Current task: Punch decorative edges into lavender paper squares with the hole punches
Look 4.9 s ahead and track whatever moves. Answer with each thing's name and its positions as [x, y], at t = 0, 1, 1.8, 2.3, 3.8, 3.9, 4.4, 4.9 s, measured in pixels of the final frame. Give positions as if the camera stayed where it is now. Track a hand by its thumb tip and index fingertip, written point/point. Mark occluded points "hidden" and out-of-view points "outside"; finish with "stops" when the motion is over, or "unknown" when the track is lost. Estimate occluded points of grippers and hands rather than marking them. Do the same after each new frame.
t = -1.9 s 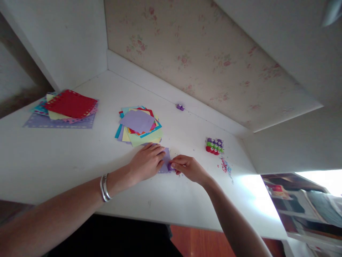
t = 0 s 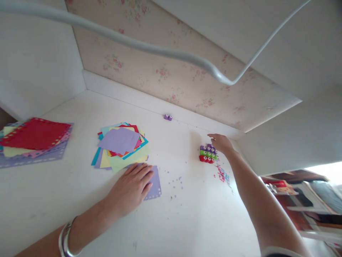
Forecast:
lavender paper square: [152, 183] [144, 185] [148, 179] [147, 179] [149, 182] [149, 182] [149, 182] [151, 181]
small purple craft punch: [170, 118] [172, 134] [164, 172] [162, 175] [156, 186] [156, 185] [155, 184] [162, 188]
left hand: [151, 183]/[156, 174] [142, 181]/[144, 170] [149, 169]/[147, 160] [147, 169]/[146, 160] [149, 182]/[153, 181] stops
right hand: [212, 139]/[207, 136] [172, 134]/[172, 133] [165, 175]/[165, 169] [163, 179]/[162, 173] [159, 182]/[156, 184] [158, 183]/[156, 185] [157, 183]/[154, 185] [163, 186]/[161, 187]

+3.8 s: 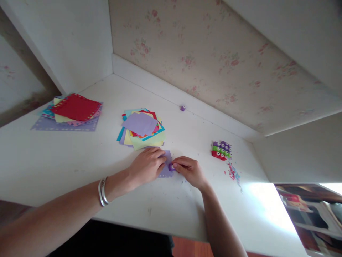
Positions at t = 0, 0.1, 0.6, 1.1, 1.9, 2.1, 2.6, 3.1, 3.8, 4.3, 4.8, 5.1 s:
small purple craft punch: [172, 167] [171, 167] [170, 167] [177, 171] [205, 153] [225, 139] [222, 141] stops
small purple craft punch: [183, 108] [183, 108] [183, 108] [183, 108] [183, 108] [183, 108] [183, 108] [183, 108] [180, 118] [179, 160] stops
left hand: [165, 163]/[168, 164] [165, 164]/[168, 164] [165, 164]/[167, 164] [165, 163]/[167, 163] [164, 163]/[169, 161] [165, 162]/[169, 161] [165, 162]/[168, 161] [164, 160]/[165, 153] [158, 158]/[161, 150] [164, 154]/[168, 155] stops
right hand: [174, 165]/[171, 166] [174, 166]/[171, 167] [171, 166]/[169, 167] [177, 169]/[175, 170] [208, 154]/[204, 151] [227, 141]/[223, 139] [227, 142]/[221, 140] [196, 121]/[194, 116] [181, 120]/[180, 117] [179, 164]/[179, 156] stops

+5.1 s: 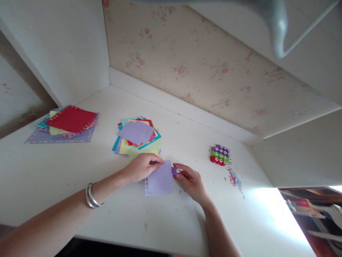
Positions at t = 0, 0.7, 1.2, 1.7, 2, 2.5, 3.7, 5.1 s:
small purple craft punch: [176, 171] [174, 173] [174, 173] [175, 172] [173, 174] [170, 177] [168, 178] [196, 173]
left hand: [161, 165]/[165, 164] [160, 165]/[166, 165] [162, 167]/[165, 165] [163, 167]/[165, 165] [163, 167]/[165, 165] [163, 167]/[166, 168] [162, 179]/[164, 173] [160, 172]/[166, 164]
right hand: [177, 175]/[175, 166] [176, 177]/[173, 169] [176, 177]/[173, 170] [177, 176]/[174, 168] [176, 178]/[172, 173] [173, 181]/[169, 175] [169, 177]/[166, 174] [200, 174]/[197, 169]

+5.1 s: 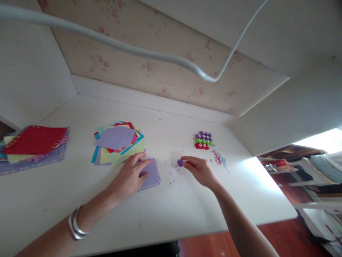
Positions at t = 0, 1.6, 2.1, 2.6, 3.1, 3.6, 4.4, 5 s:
lavender paper square: [149, 174] [145, 169] [145, 170] [146, 169] [146, 170] [150, 173] [159, 149] [156, 151]
small purple craft punch: [181, 163] [197, 132] stops
left hand: [147, 171]/[151, 163] [144, 159]/[145, 157] [145, 160]/[146, 158] [144, 158]/[146, 159] [144, 156]/[146, 157] [147, 160]/[147, 158] stops

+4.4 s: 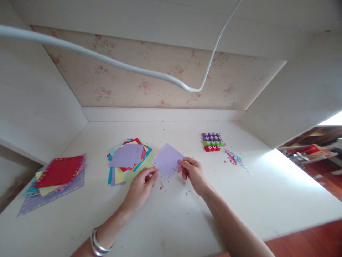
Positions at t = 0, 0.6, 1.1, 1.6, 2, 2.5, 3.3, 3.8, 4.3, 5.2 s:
lavender paper square: [168, 161] [165, 163] [163, 167] [163, 167] [164, 172] stops
bunch of purple, green and red craft punches: [212, 142] [212, 142] [212, 142] [212, 142] [212, 142] [212, 142] [214, 139] [210, 139] [186, 131] [167, 124]
small red craft punch: [217, 148] [217, 148] [217, 148] [217, 148] [217, 148] [217, 148] hidden hidden hidden [171, 130]
left hand: [158, 172]/[158, 171] [158, 172]/[156, 173] [157, 173]/[151, 171] [153, 170]/[149, 169] [155, 173]/[154, 172] [160, 181]/[163, 177] [207, 132]/[206, 130] unknown
right hand: [179, 160]/[181, 165] [176, 163]/[177, 171] [178, 161]/[175, 165] [179, 167]/[178, 171] [180, 171]/[179, 175] [195, 153]/[194, 160] [223, 130]/[217, 133] [217, 129]/[211, 133] [192, 122]/[187, 126] [175, 129]/[173, 130]

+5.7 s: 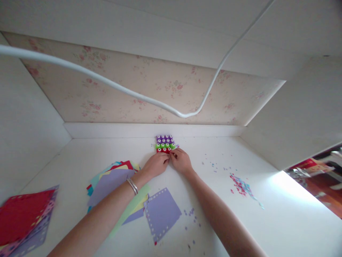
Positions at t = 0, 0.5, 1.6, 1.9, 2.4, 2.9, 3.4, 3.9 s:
small red craft punch: [169, 151] [171, 151] [171, 151] [171, 151] [171, 151] [171, 151] [175, 150] [186, 188]
left hand: [168, 160]/[171, 162] [159, 155]/[159, 159] [161, 159]/[162, 158] [161, 159]/[162, 157] [160, 159]/[162, 156] [167, 162]/[169, 157] [167, 163]/[168, 156] [163, 204]/[160, 190]
right hand: [172, 154]/[169, 155] [177, 151]/[174, 149] [179, 153]/[172, 147] [177, 154]/[170, 147] [178, 151]/[173, 147] [173, 154]/[171, 147] [175, 151]/[175, 148] [192, 189]/[189, 182]

